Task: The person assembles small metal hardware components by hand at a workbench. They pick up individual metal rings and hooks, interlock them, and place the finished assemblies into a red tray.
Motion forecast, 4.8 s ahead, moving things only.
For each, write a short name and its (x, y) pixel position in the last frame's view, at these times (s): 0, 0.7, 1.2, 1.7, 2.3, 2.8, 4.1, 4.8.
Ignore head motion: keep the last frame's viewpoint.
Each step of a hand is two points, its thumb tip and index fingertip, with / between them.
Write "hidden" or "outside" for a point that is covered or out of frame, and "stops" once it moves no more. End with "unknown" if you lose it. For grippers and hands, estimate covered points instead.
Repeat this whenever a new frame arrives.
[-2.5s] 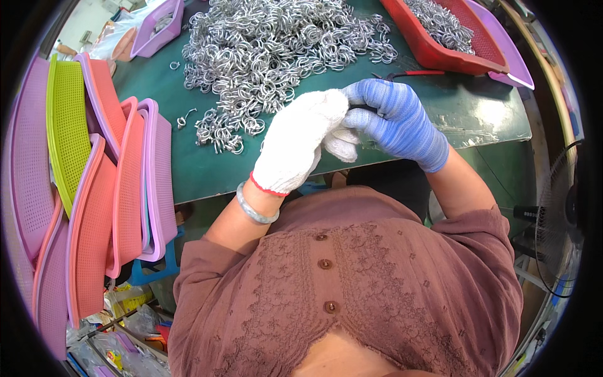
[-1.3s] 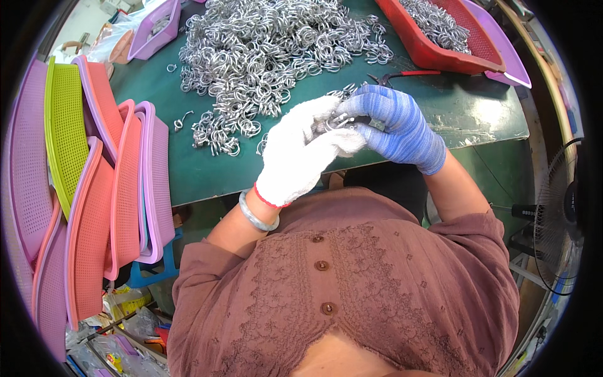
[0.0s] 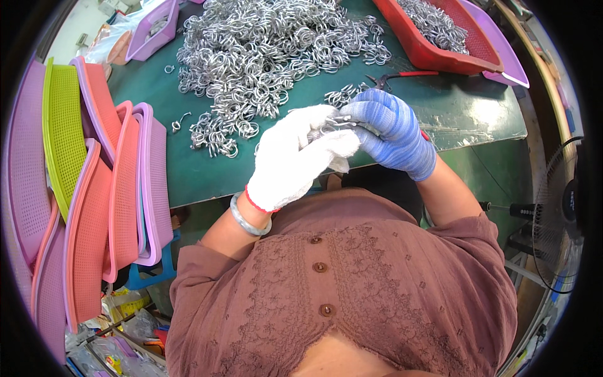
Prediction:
metal ring and hook cluster: (335, 123) (342, 125) (334, 132) (337, 133) (334, 136) (337, 136) (335, 113) (332, 117)
left hand: (343, 143)/(340, 117) (345, 144)/(341, 126) (350, 139)/(348, 123) (353, 138)/(346, 130) (343, 146)/(344, 136) (338, 149)/(332, 126) (342, 135)/(334, 109) (337, 136)/(331, 122)
right hand: (349, 133)/(344, 113) (344, 137)/(343, 118) (346, 145)/(329, 117) (350, 141)/(335, 114) (347, 142)/(328, 120) (344, 141)/(330, 120) (337, 110)/(332, 93) (336, 117)/(336, 94)

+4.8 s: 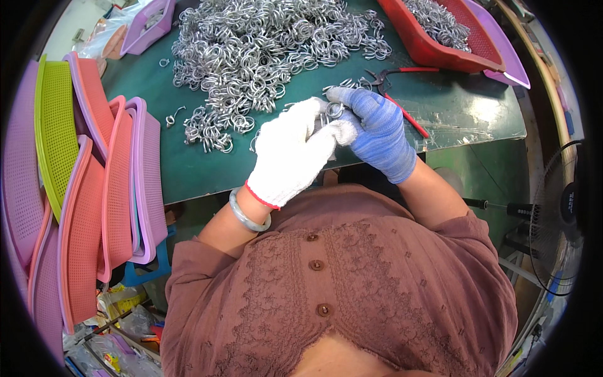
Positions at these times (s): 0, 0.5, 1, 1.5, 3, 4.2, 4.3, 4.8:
metal ring and hook cluster: (331, 112) (350, 102) (338, 119) (333, 121) (321, 127) (333, 121) stops
left hand: (336, 132)/(329, 117) (320, 113)/(327, 102) (322, 108)/(344, 127) (317, 105)/(338, 118) (316, 103)/(342, 104) (338, 130)/(331, 85) (341, 134)/(334, 92) (343, 133)/(349, 115)
right hand: (334, 112)/(335, 88) (347, 101)/(334, 86) (344, 120)/(334, 88) (345, 128)/(334, 94) (390, 68)/(393, 48) (343, 123)/(344, 112) stops

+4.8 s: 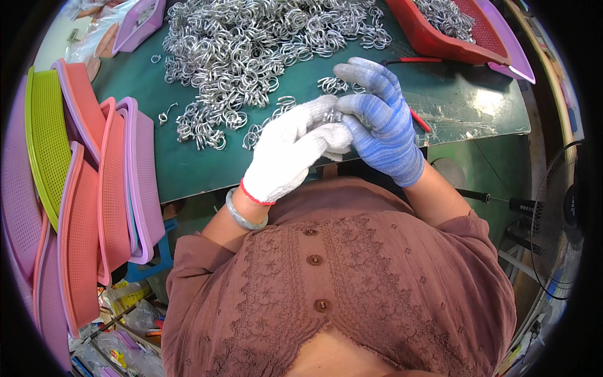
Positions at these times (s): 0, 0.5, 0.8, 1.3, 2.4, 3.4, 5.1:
metal ring and hook cluster: (332, 116) (389, 66) (518, 19) hidden hidden hidden hidden
metal ring and hook cluster: (332, 85) (332, 85) (332, 85) (332, 85) (337, 99) (338, 86) (318, 73)
left hand: (339, 128)/(346, 108) (335, 134)/(335, 113) (333, 136)/(336, 112) (335, 133)/(336, 113) (319, 130)/(324, 117) (321, 91)/(327, 81) (299, 81)/(316, 80)
right hand: (343, 115)/(341, 105) (400, 72)/(403, 61) unknown

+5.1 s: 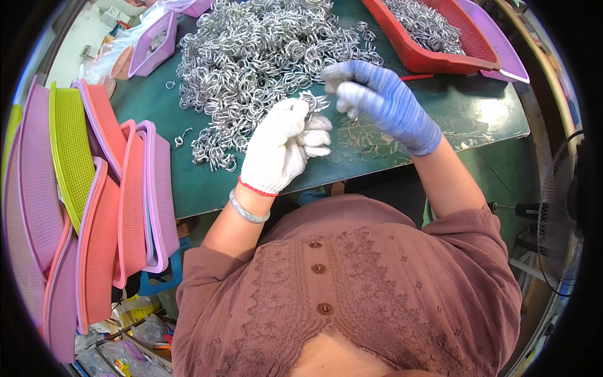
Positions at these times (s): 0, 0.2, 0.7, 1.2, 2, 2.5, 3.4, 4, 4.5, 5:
metal ring and hook cluster: (314, 102) (316, 105) (321, 108) (321, 106) (323, 105) (326, 106) (332, 111) (335, 113) stops
left hand: (298, 111)/(313, 108) (298, 106)/(317, 108) (309, 114)/(333, 119) (292, 95)/(333, 122) (298, 104)/(328, 105) (301, 95)/(337, 116) (321, 116)/(335, 112) (334, 136)/(328, 107) (331, 136)/(328, 107) (332, 136)/(335, 113)
right hand: (341, 96)/(324, 82) (334, 113)/(328, 93) (338, 103)/(328, 93) (341, 94)/(327, 94) (340, 113)/(334, 98) (346, 111)/(335, 98) (350, 113)/(333, 98) (346, 123)/(346, 113) (348, 121)/(349, 114) (347, 118)/(345, 108)

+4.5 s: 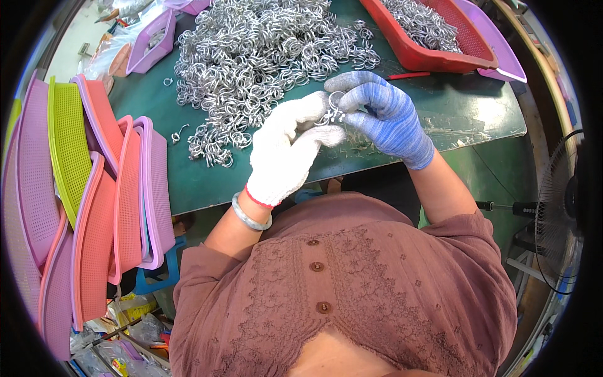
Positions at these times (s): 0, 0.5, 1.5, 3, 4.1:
left hand: (328, 131)/(324, 103) (328, 131)/(331, 108) (307, 109)/(331, 106) (333, 138)/(332, 110) (326, 128)/(333, 117)
right hand: (344, 117)/(345, 110) (343, 113)/(341, 104) (343, 118)/(329, 98) (327, 100)/(330, 106) (331, 103)/(325, 95)

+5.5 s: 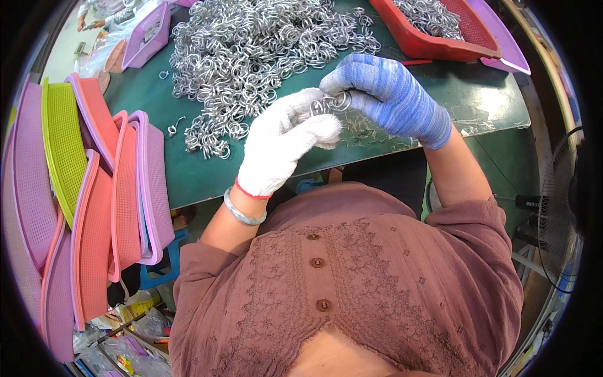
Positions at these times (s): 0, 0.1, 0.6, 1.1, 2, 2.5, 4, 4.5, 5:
metal ring and hook cluster: (330, 103) (330, 106) (332, 118) (332, 114) (332, 107) (327, 106) outside hidden hidden
small metal ring and hook piece: hidden hidden hidden hidden hidden hidden (344, 91) (339, 88) (319, 109)
left hand: (327, 121)/(330, 99) (328, 123)/(327, 100) (311, 123)/(311, 99) (311, 125)/(312, 104) (335, 125)/(323, 117) (339, 124)/(334, 117) (298, 121)/(292, 102) (304, 134)/(298, 109) (330, 139)/(297, 99)
right hand: (341, 100)/(326, 89) (342, 102)/(325, 92) (348, 113)/(332, 103) (360, 123)/(336, 98) (347, 100)/(333, 93) (344, 98)/(324, 108) (457, 1)/outside (341, 101)/(358, 90) (339, 100)/(332, 99)

